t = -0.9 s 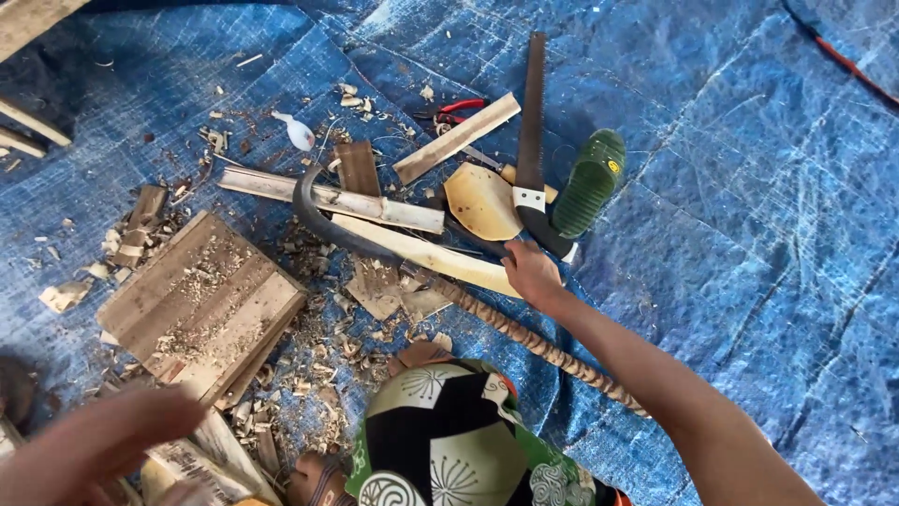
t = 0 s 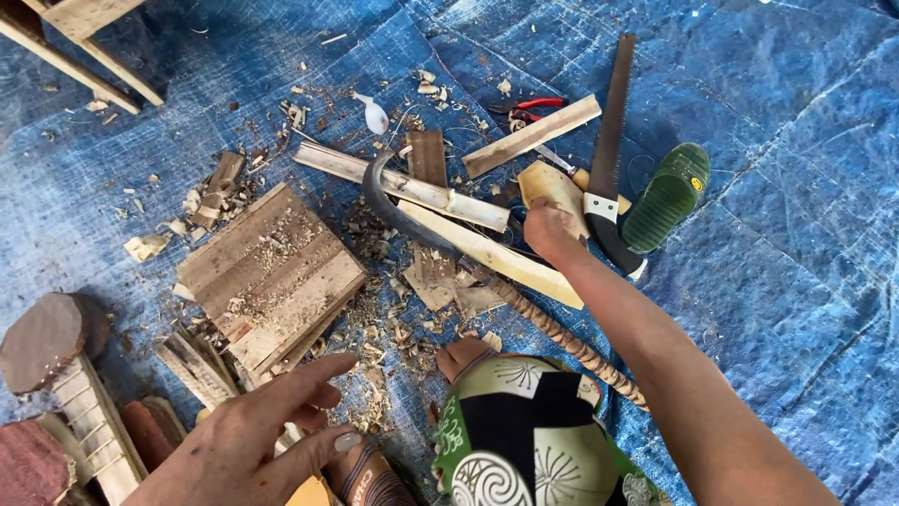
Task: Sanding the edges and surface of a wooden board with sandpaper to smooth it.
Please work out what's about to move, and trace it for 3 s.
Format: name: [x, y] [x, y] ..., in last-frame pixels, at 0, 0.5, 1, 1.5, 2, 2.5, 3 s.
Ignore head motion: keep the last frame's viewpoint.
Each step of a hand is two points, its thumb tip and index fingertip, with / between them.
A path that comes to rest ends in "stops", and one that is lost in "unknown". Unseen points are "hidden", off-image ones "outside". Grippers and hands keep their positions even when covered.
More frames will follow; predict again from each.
pale octagonal wooden board: [553, 200] [407, 165] [105, 403] [136, 349] [137, 357] [158, 375] [171, 349]
dark red sandpaper piece: hidden [521, 163] [206, 60] [160, 262] [170, 115] [196, 162] [108, 216]
left hand: [346, 428]/[356, 349] [264, 379]/[206, 295] [124, 386]/[135, 364] [162, 331]/[182, 316] [133, 351]/[141, 324] [81, 334]/[103, 330] outside/[77, 299]
right hand: [535, 223]/[544, 193] [467, 120]/[465, 134] outside [124, 273]/[63, 203] [149, 165]/[157, 146] [210, 184]/[197, 164] [147, 286]/[120, 292]

